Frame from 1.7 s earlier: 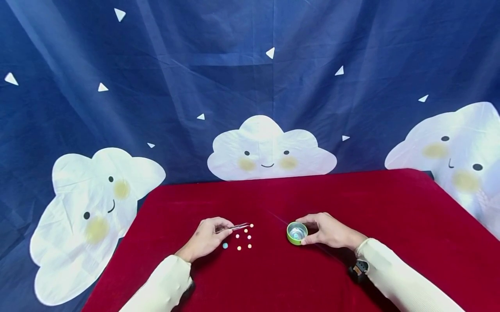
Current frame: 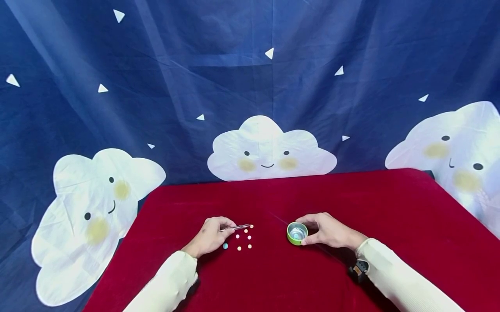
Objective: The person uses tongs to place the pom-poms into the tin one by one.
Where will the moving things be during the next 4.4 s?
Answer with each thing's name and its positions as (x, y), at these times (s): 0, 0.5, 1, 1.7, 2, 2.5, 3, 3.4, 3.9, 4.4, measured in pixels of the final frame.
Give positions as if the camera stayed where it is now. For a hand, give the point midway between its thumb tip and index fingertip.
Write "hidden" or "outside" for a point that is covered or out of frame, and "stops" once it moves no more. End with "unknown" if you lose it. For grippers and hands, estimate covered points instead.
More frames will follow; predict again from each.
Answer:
metal tweezers: (241, 226) (239, 227) (239, 226) (246, 227) (250, 225) (258, 224) (267, 225) (274, 226) stops
pale yellow pom-pom: (252, 226) (252, 226) (251, 226) (260, 227) (264, 225) (272, 224) (281, 225) (287, 228) (291, 232) hidden
left hand: (233, 231) (232, 231) (232, 230) (239, 230) (243, 229) (250, 228) (260, 229) (266, 230) stops

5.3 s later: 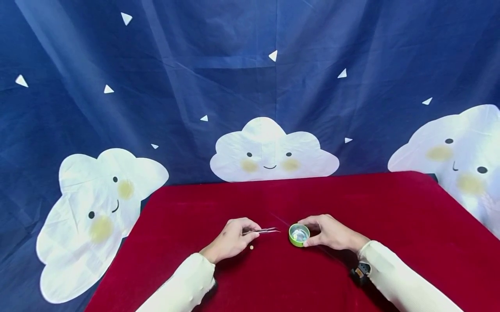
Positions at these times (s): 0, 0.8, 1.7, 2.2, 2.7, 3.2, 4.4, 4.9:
metal tweezers: (266, 231) (250, 232) (238, 232) (232, 235) (225, 237) (218, 240) (213, 247) (213, 245)
left hand: (258, 236) (242, 238) (230, 238) (225, 241) (217, 243) (209, 246) (204, 253) (204, 250)

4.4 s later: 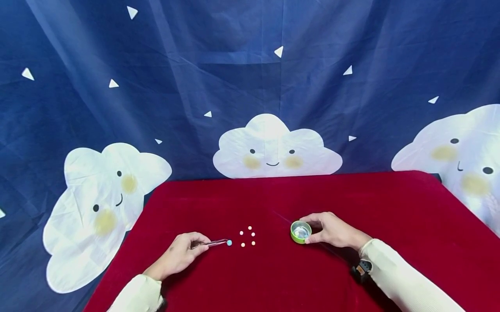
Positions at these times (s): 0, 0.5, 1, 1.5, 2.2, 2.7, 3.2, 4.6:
metal tweezers: (216, 243) (216, 240) (223, 233) (232, 229) (248, 224) (259, 222) (270, 223) (281, 229)
light blue pom-pom: (230, 243) (230, 240) (237, 233) (246, 229) (262, 224) (274, 223) (284, 225) (295, 233)
left hand: (207, 248) (207, 246) (214, 238) (223, 234) (239, 228) (250, 227) (262, 226) (273, 232)

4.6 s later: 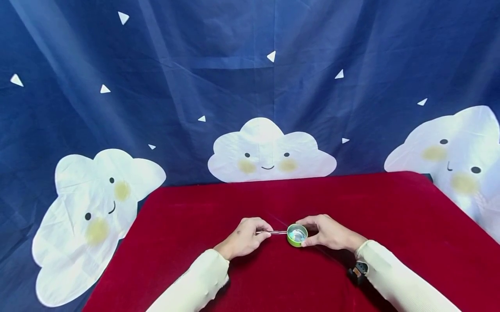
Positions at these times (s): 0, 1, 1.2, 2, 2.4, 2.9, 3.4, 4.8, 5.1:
metal tweezers: (277, 232) (269, 229) (264, 228) (247, 229) (240, 231) (232, 234) (227, 237) stops
left hand: (270, 236) (261, 234) (256, 233) (239, 234) (232, 237) (223, 239) (219, 242) stops

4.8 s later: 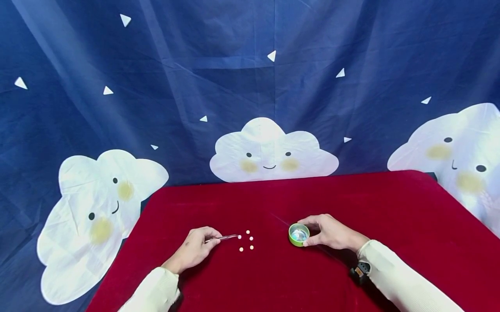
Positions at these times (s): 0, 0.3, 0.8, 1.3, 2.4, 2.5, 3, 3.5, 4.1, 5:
metal tweezers: (227, 237) (228, 235) (235, 230) (241, 229) (260, 225) (261, 226) (270, 227) (277, 230) (278, 234) (264, 228)
pale pink pom-pom: (239, 237) (241, 234) (248, 229) (254, 229) (273, 227) (276, 227) (284, 228) (291, 231) (293, 236) hidden
left hand: (218, 242) (220, 239) (227, 235) (232, 234) (251, 230) (253, 230) (262, 231) (268, 233) (270, 237) (257, 233)

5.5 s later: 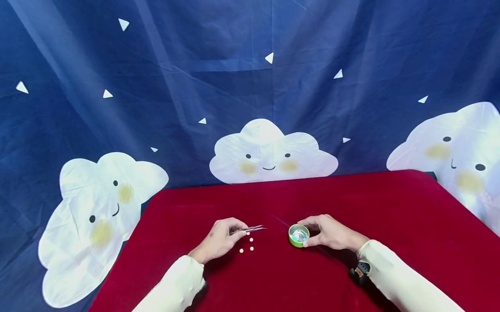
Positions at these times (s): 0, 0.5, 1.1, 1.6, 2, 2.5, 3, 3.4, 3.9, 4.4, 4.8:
metal tweezers: (252, 228) (245, 230) (238, 231) (234, 234) (234, 233) (235, 234) (235, 234) (239, 232) (245, 229) (254, 228) (261, 227)
pale yellow pom-pom: (248, 233) (248, 233) (248, 233) (248, 233) (248, 233) (248, 233) (249, 233) (252, 231) (258, 229) (267, 228) (274, 227)
left hand: (245, 234) (237, 235) (230, 237) (227, 239) (227, 238) (227, 239) (228, 238) (231, 236) (237, 234) (245, 232) (252, 230)

